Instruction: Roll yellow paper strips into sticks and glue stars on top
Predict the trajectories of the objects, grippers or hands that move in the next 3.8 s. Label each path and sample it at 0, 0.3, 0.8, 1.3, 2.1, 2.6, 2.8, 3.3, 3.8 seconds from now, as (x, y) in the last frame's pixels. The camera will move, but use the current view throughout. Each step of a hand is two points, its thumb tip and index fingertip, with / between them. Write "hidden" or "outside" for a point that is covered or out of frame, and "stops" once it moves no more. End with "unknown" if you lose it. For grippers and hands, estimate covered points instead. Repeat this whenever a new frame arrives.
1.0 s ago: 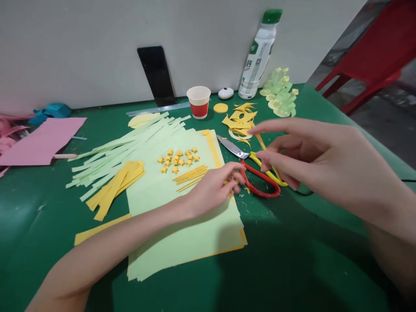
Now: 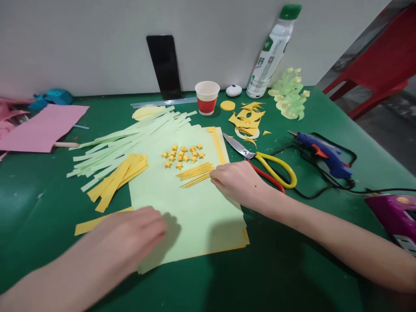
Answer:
yellow paper strip: (98, 223) (107, 221) (100, 228) (199, 252) (217, 240) (220, 223) (219, 222) (225, 224) (224, 221)
left hand: (154, 231)/(162, 241) (119, 219)/(118, 214) (121, 216)/(109, 221) (214, 230)/(204, 235) (226, 209)/(225, 213) (220, 205)/(224, 211) (221, 205)/(224, 209) (220, 207)/(226, 212) (223, 208)/(226, 213)
right hand: (219, 176)/(222, 186) (212, 180)/(216, 182) (210, 178)/(211, 180) (210, 224)/(231, 237) (222, 218)/(240, 229) (222, 205)/(244, 218) (224, 207)/(245, 218) (226, 206)/(245, 217) (229, 210)/(248, 220)

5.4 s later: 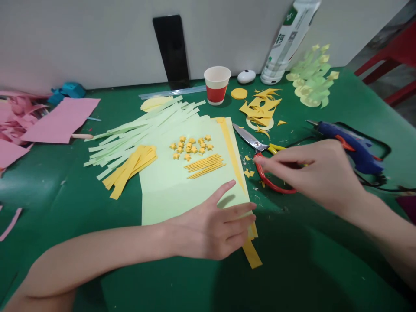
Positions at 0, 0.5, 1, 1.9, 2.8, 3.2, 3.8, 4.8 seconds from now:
yellow paper strip: (249, 249) (250, 283) (267, 256) (261, 204) (253, 187) (246, 204) (248, 225) (247, 223)
left hand: (242, 236)/(241, 238) (248, 260)/(250, 277) (261, 214)/(256, 223) (257, 170)/(257, 176) (261, 197)/(250, 198) (268, 203)/(254, 205) (264, 190)/(261, 197) (267, 198)/(260, 199)

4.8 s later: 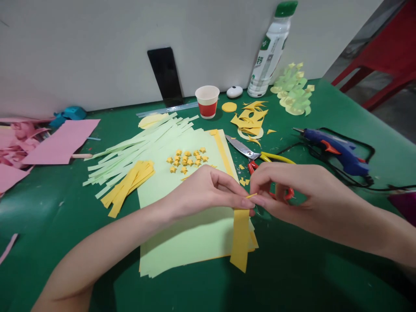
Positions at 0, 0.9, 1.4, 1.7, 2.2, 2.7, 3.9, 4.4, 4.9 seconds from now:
yellow paper strip: (241, 234) (247, 239) (254, 237) (249, 229) (245, 215) (252, 211) (258, 208) (242, 183) (245, 181)
left hand: (257, 208)/(252, 209) (263, 211)/(260, 209) (260, 215)/(254, 209) (265, 214)/(262, 217) (258, 213)/(250, 205) (263, 205)/(263, 210) (266, 215)/(270, 220) (256, 194)/(253, 187) (250, 188)/(262, 183)
right hand: (251, 194)/(255, 202) (249, 191)/(253, 203) (251, 198)/(253, 202) (252, 192)/(255, 205) (247, 192)/(254, 200) (254, 188)/(258, 194) (260, 196)/(257, 203) (240, 199)/(245, 207) (249, 191)/(250, 213)

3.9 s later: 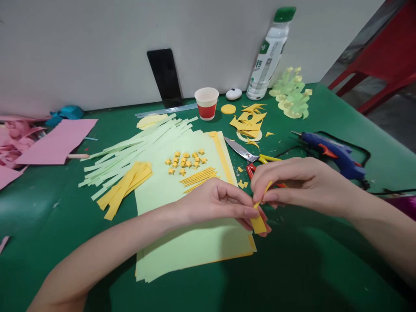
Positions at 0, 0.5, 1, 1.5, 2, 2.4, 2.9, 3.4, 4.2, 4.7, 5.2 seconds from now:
yellow paper strip: (257, 212) (242, 186) (245, 185) (237, 186) (235, 191) (246, 185) (250, 175) (251, 172) (257, 172) (253, 191) (259, 190)
left hand: (265, 219)/(269, 224) (256, 198)/(253, 191) (250, 192)/(261, 187) (248, 190)/(240, 193) (250, 188)/(232, 202) (243, 173)/(231, 204) (237, 175)/(231, 192) (233, 176)/(225, 179) (214, 147)/(224, 169) (247, 196)/(252, 197) (248, 191)/(241, 212)
right hand: (259, 200)/(257, 207) (239, 202)/(244, 211) (249, 195)/(249, 217) (257, 191)/(243, 192) (260, 193)/(246, 201) (273, 185)/(248, 187) (281, 173)/(261, 176) (281, 173)/(269, 175) (304, 173)/(277, 174) unknown

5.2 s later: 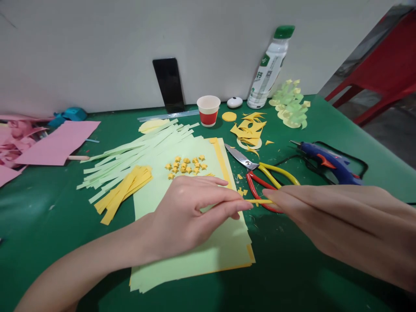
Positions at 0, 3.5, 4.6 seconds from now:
yellow paper strip: (259, 201) (255, 191) (264, 198)
left hand: (248, 202)/(240, 223) (243, 200)/(244, 184) (241, 198)/(238, 218)
right hand: (292, 209)/(267, 213) (312, 199)/(278, 189) unknown

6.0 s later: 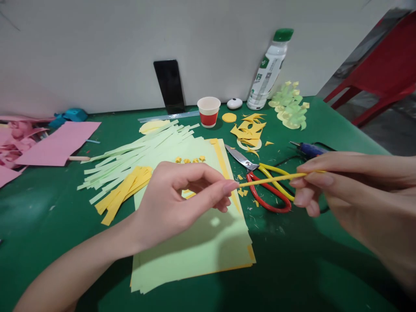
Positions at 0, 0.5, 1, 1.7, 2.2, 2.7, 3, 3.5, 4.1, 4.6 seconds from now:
yellow paper strip: (276, 179) (273, 177) (284, 189) (275, 185) (272, 195) (245, 201) (221, 225) (220, 223) (219, 220) (219, 217)
left hand: (234, 181)/(234, 206) (226, 174)/(230, 195) (238, 195)/(235, 216) (234, 187)/(223, 225) (240, 190)/(216, 227) (204, 173)/(207, 195) (238, 223)/(239, 232) (233, 222)/(237, 233) (233, 219)/(236, 225) (231, 215)/(235, 217)
right hand: (304, 174)/(303, 172) (309, 175)/(307, 171) (313, 186)/(309, 183) (320, 188)/(300, 191) (344, 204)/(303, 194) (285, 194)/(281, 204) (234, 213)/(237, 221) (236, 213)/(236, 226) (237, 210)/(237, 219) (236, 209)/(234, 213)

